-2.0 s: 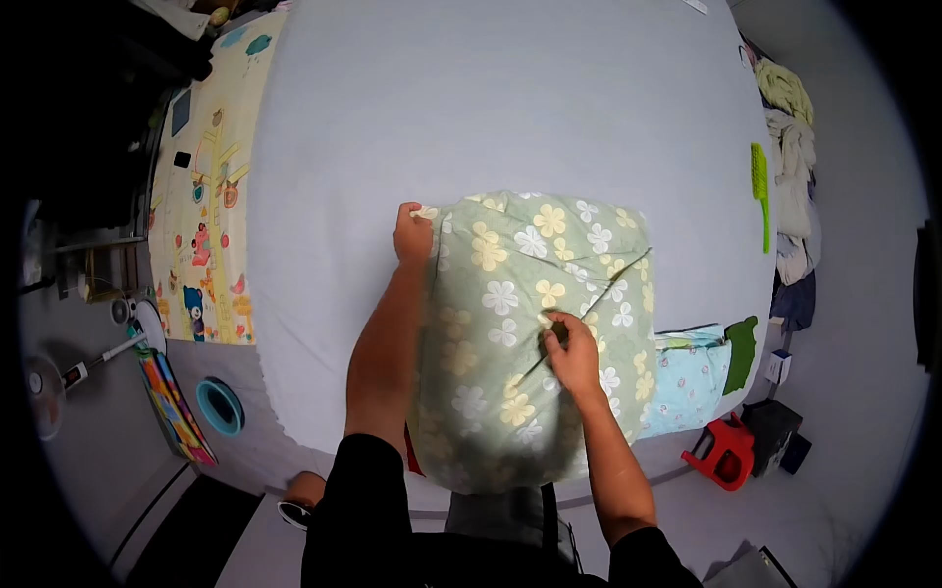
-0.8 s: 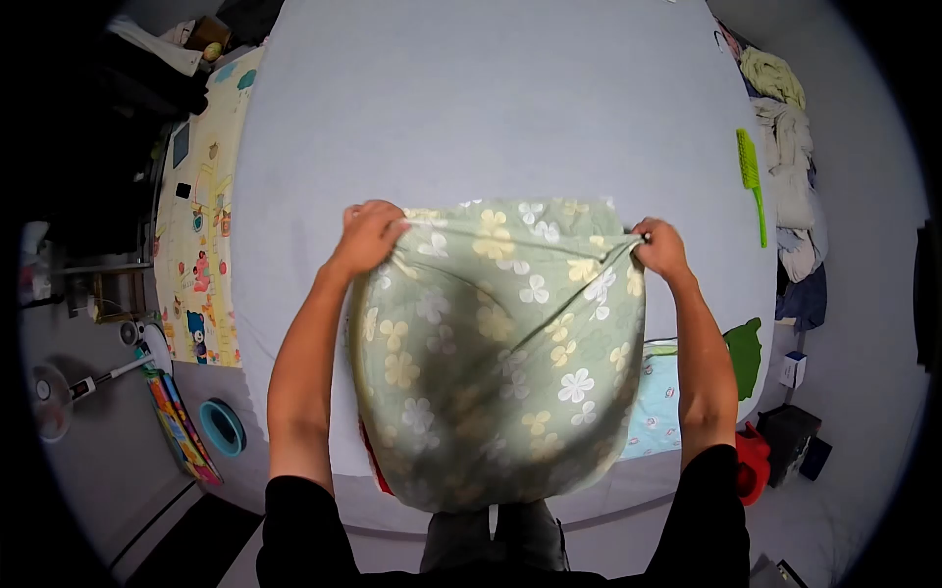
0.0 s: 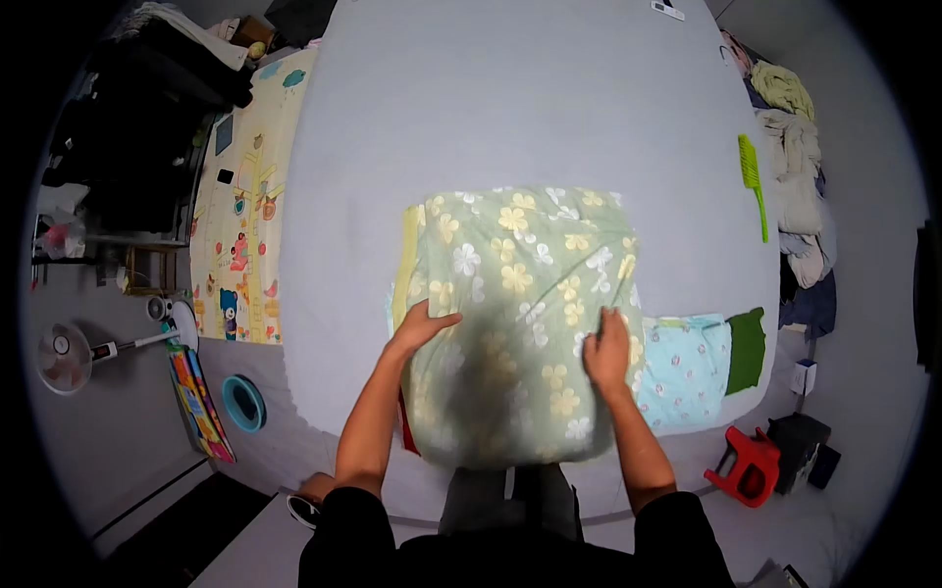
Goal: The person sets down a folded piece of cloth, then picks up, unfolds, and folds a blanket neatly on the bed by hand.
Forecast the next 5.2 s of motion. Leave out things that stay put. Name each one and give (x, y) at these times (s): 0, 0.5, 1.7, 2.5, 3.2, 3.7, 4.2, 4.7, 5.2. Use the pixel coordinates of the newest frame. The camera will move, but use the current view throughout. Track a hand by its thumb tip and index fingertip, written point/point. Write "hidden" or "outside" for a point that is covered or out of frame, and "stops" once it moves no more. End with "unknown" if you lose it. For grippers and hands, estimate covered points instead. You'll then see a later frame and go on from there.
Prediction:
green floral blanket: (518, 323) (516, 360) (503, 370) (502, 393) (530, 396) (550, 383) (579, 331) (588, 292) (586, 285)
left hand: (459, 315)/(450, 304) (452, 425)/(446, 404) (441, 477)/(443, 463) (430, 479)/(423, 465) (519, 453)/(517, 437) (612, 372)/(603, 346) (626, 275)/(623, 257) (627, 221)/(626, 216) (613, 173)/(605, 177)
right hand: (593, 335)/(607, 310) (506, 469)/(517, 452) (512, 464)/(510, 462) (508, 475)/(504, 472) (591, 482)/(587, 479) (630, 412)/(626, 404) (641, 312)/(639, 301) (639, 223)/(644, 213) (634, 221)/(631, 218)

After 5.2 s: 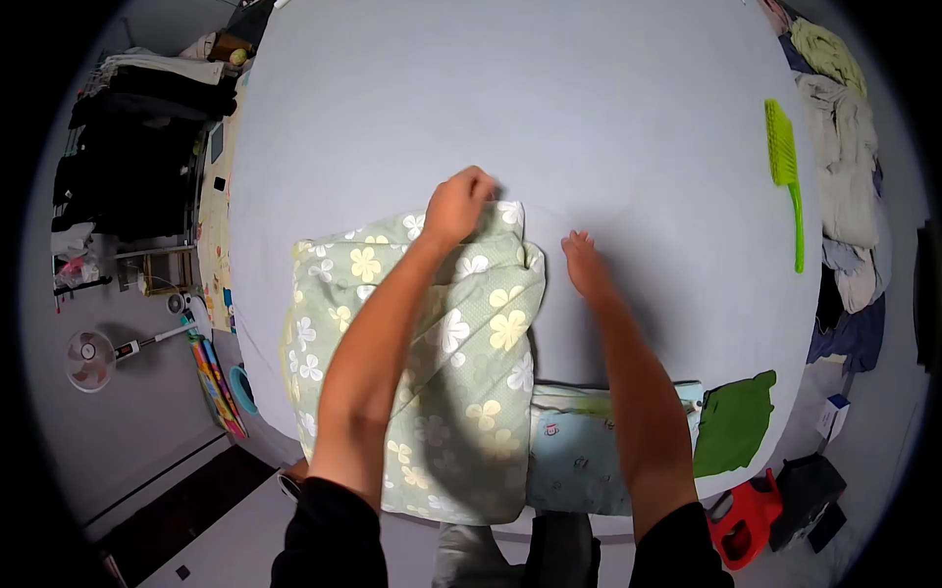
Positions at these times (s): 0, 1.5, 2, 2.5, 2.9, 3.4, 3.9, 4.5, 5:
green floral blanket: (424, 362) (425, 369) (416, 368) (372, 362) (369, 368) (366, 369) (372, 391) (375, 408) (374, 435)
left hand: (490, 185)/(485, 191) (436, 203)/(429, 186) (324, 289)/(291, 286) (267, 268)/(267, 270) (284, 303)/(294, 305) (286, 316)/(277, 302) (292, 414)/(287, 403) (327, 472)/(309, 454) (332, 490)/(322, 468)
right hand: (562, 244)/(571, 234) (540, 219)/(545, 228) (553, 178)/(556, 175) (464, 199)/(475, 193) (488, 234)/(510, 223) (422, 311)/(408, 282) (517, 331)/(542, 300) (483, 505)/(506, 492) (461, 542)/(476, 522)

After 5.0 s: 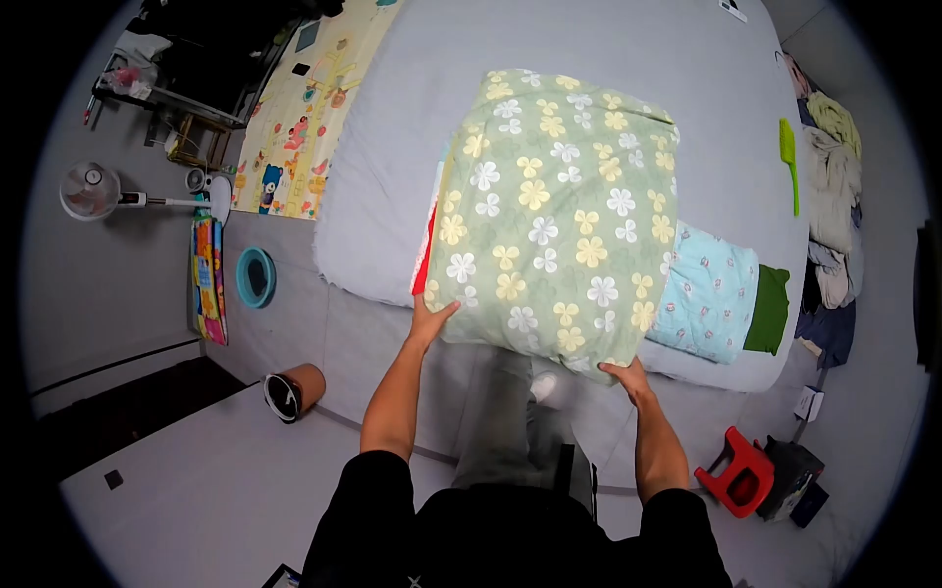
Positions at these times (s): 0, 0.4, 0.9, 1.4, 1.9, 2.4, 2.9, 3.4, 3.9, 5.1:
green floral blanket: (553, 220) (556, 242) (557, 276) (539, 291) (545, 304) (591, 225) (588, 106) (597, 112) (580, 128) (587, 103)
left hand: (457, 301)/(436, 285) (500, 359)/(471, 373) (501, 371)/(540, 359) (462, 370)/(454, 358) (446, 378)/(433, 365) (481, 218)/(413, 163) (530, 59)/(490, 27) (549, 38)/(503, 29) (496, 134)/(475, 155) (492, 79)/(484, 74)
right hand: (602, 363)/(607, 349) (596, 380)/(598, 364) (621, 390)/(607, 372) (621, 400)/(606, 386) (630, 409)/(618, 400) (705, 337)/(704, 313) (697, 164)/(713, 148) (684, 125)/(707, 133) (664, 159)/(650, 172) (675, 137)/(666, 145)

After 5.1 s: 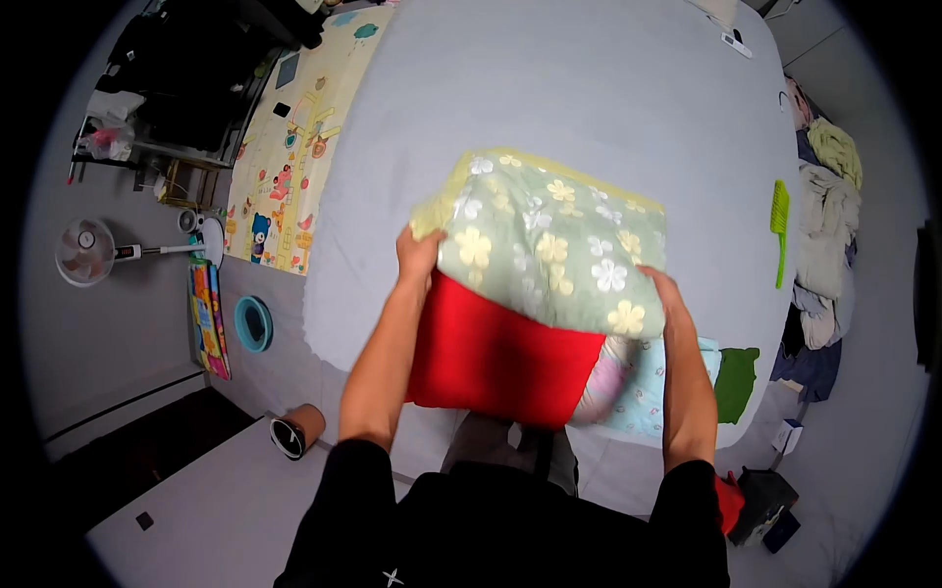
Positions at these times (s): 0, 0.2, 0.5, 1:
green floral blanket: (545, 243) (548, 229) (503, 317) (494, 357)
left hand: (442, 231)/(437, 217) (413, 174)/(407, 158) (344, 340)/(332, 312) (438, 399)/(414, 366)
right hand: (640, 267)/(631, 268) (674, 235)/(663, 236) (655, 364)/(665, 340) (562, 415)/(593, 401)

